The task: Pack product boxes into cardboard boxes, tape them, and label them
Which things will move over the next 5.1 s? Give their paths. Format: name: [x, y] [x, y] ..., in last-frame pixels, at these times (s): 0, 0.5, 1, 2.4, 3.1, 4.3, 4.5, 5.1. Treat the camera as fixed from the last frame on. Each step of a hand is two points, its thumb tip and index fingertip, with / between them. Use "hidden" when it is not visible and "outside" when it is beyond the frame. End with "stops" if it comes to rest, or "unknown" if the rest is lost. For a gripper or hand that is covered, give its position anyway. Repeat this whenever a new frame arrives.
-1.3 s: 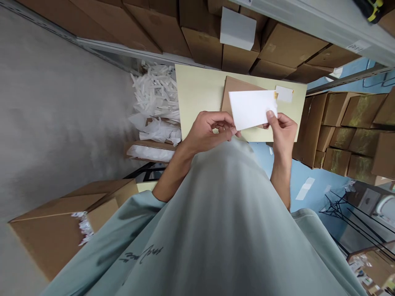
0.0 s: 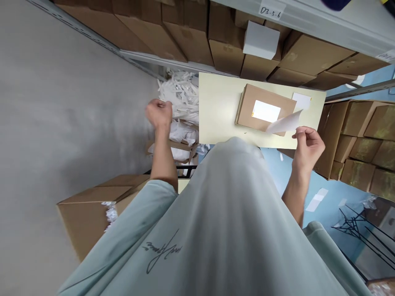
white shipping label: [285, 123] [266, 122] [264, 125] [257, 134] [264, 112] stops
right hand: [298, 127]/[295, 131] [275, 130]/[272, 133] [255, 141]/[251, 142] [271, 138]/[268, 142] [274, 116]/[273, 118] [274, 114]/[274, 118] [274, 115]/[273, 118] [268, 119]/[273, 118]

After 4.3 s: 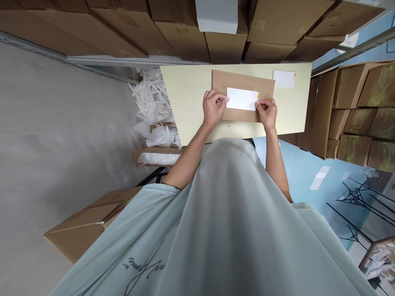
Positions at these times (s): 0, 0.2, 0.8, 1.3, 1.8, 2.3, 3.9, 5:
white shipping label: [242, 99] [242, 99] [241, 99] [241, 99] [241, 100] [244, 100] [313, 186] [388, 155]
small flat cardboard box: [243, 97] [243, 97] [243, 97] [243, 97] [243, 97] [243, 97] [319, 191] outside
left hand: [231, 97]/[226, 102] [231, 97]/[226, 102] [233, 104]/[225, 102] [230, 99]/[225, 101] [229, 94]/[222, 90] [242, 110]/[240, 94] [309, 185]/[310, 171] [376, 157]/[371, 152]
right hand: [254, 100]/[255, 104] [254, 101]/[255, 104] [249, 106]/[254, 105] [249, 101]/[254, 104] [257, 96]/[261, 92] [248, 105]/[253, 93] [317, 200]/[312, 193] outside/[386, 167]

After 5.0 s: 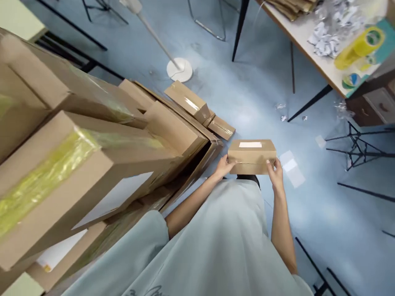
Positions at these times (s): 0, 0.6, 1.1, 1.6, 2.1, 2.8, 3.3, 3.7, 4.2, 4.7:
small flat cardboard box: [251, 156] [225, 112] [216, 120] [208, 120] [200, 125] hidden hidden hidden hidden hidden
left hand: [239, 162]/[234, 156] [230, 128]/[230, 131] unknown
right hand: [267, 161]/[268, 157] [215, 111]/[213, 105] [212, 125]/[207, 120] [214, 122]/[210, 121] unknown

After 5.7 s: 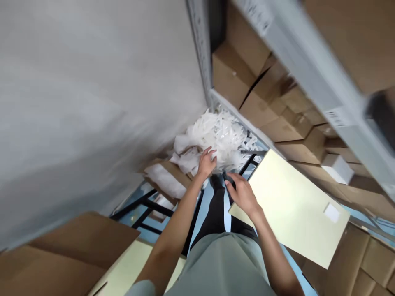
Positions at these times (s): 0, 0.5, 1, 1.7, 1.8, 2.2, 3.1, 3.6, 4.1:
left hand: [215, 157]/[217, 151] [335, 169]/[341, 156] [358, 158]/[380, 137] [363, 162]/[385, 138] [364, 162]/[388, 138] [372, 162]/outside [369, 163]/[393, 138] [367, 163]/[392, 137] [367, 162]/[388, 137]
right hand: [226, 181]/[223, 173] [392, 155]/[386, 139] [366, 131]/[384, 109] [362, 129]/[385, 104] [362, 129]/[385, 104] [359, 130]/[385, 102] [364, 131]/outside [359, 130]/outside [360, 130]/outside

